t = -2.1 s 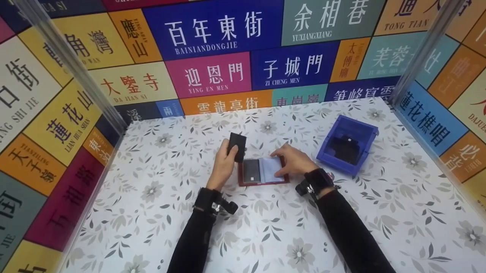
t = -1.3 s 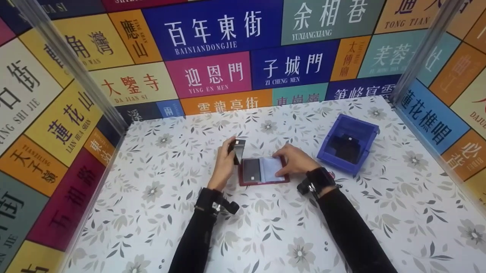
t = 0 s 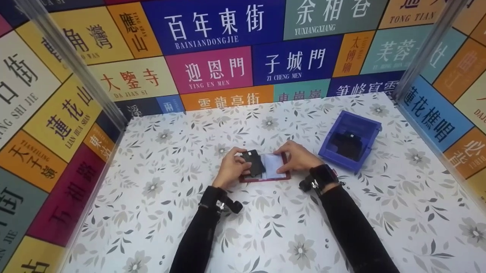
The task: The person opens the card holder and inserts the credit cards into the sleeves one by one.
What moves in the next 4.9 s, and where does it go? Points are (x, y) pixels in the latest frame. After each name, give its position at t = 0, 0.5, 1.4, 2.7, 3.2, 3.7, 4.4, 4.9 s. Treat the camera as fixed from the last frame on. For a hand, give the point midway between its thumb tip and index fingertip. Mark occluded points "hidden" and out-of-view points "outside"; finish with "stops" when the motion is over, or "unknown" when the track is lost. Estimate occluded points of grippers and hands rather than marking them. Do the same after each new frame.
black chip credit card: (254, 163) (256, 164) (269, 166) (268, 168) (274, 165) hidden hidden hidden
left hand: (254, 155) (256, 156) (267, 157) (261, 165) (261, 165) (258, 161) (259, 165) (259, 165)
right hand: (281, 160) (281, 159) (282, 159) (278, 158) (282, 153) (262, 162) (346, 126) (344, 137)

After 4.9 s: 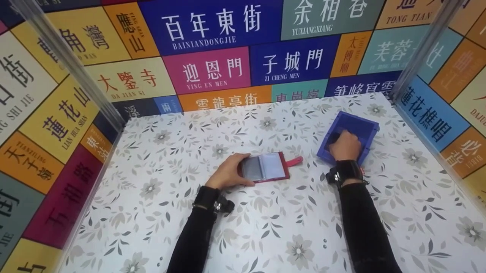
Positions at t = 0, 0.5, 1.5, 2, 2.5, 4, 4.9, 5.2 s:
black chip credit card: hidden hidden (353, 124) (334, 124) (328, 122) (314, 129) (269, 163) (266, 166)
right hand: (341, 137) (353, 132) (364, 110) (340, 109) (336, 110) (314, 120) (270, 154) (266, 158)

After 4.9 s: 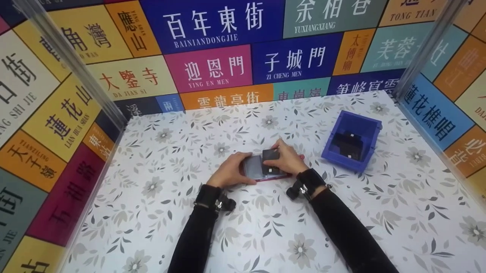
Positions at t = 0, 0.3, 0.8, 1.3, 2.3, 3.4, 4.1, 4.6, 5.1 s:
black chip credit card: (270, 162) (268, 165) (259, 165) (255, 166) stops
black chip credit card: hidden hidden hidden hidden hidden (350, 126) (336, 124) (267, 151) (251, 155)
left hand: (259, 164) (259, 164) (259, 164) (258, 164) (257, 165) (258, 165) (257, 165) (261, 150) (252, 152)

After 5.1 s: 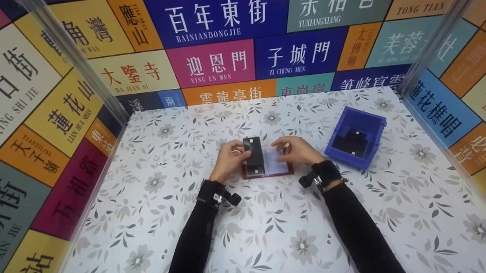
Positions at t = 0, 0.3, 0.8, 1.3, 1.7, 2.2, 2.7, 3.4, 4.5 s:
black chip credit card: (254, 151) (256, 158) (258, 159) (263, 163) (274, 161) (277, 162) (275, 161) (270, 163) hidden
left hand: (255, 148) (256, 152) (259, 151) (266, 154) (274, 155) (276, 158) (263, 160) stops
right hand: (278, 150) (287, 158) (287, 158) (288, 158) (288, 158) (287, 157) (286, 155) (281, 154) (265, 152)

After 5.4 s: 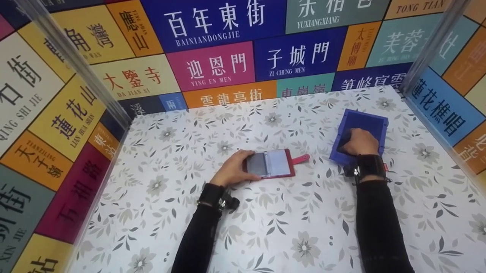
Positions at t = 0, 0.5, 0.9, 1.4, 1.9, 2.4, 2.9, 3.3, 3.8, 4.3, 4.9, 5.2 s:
black chip credit card: hidden hidden (350, 134) (357, 117) (333, 116) (273, 150) (274, 157) (271, 163) (262, 163) (257, 164) stops
right hand: (348, 139) (351, 139) (351, 127) (369, 101) (340, 103) (279, 140) (277, 149) (274, 155) (269, 152) (266, 152) (265, 153) (270, 148)

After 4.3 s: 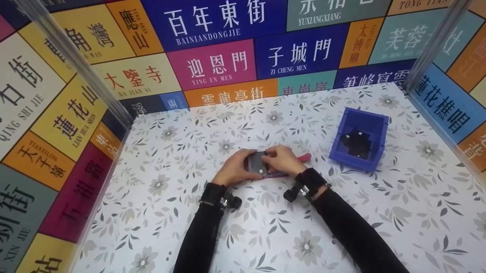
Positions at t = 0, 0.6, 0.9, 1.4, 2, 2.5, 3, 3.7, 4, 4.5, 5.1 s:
black chip credit card: hidden hidden hidden hidden hidden hidden (355, 122) (267, 154) (264, 153) (259, 157) (261, 158)
left hand: (264, 160) (264, 160) (264, 160) (264, 160) (263, 160) (264, 160) (264, 160) (266, 144) (264, 148) stops
right hand: (268, 151) (267, 152) (271, 147) (356, 107) (356, 131) (354, 129) (371, 103) (275, 131) (270, 135) (286, 158) (287, 158)

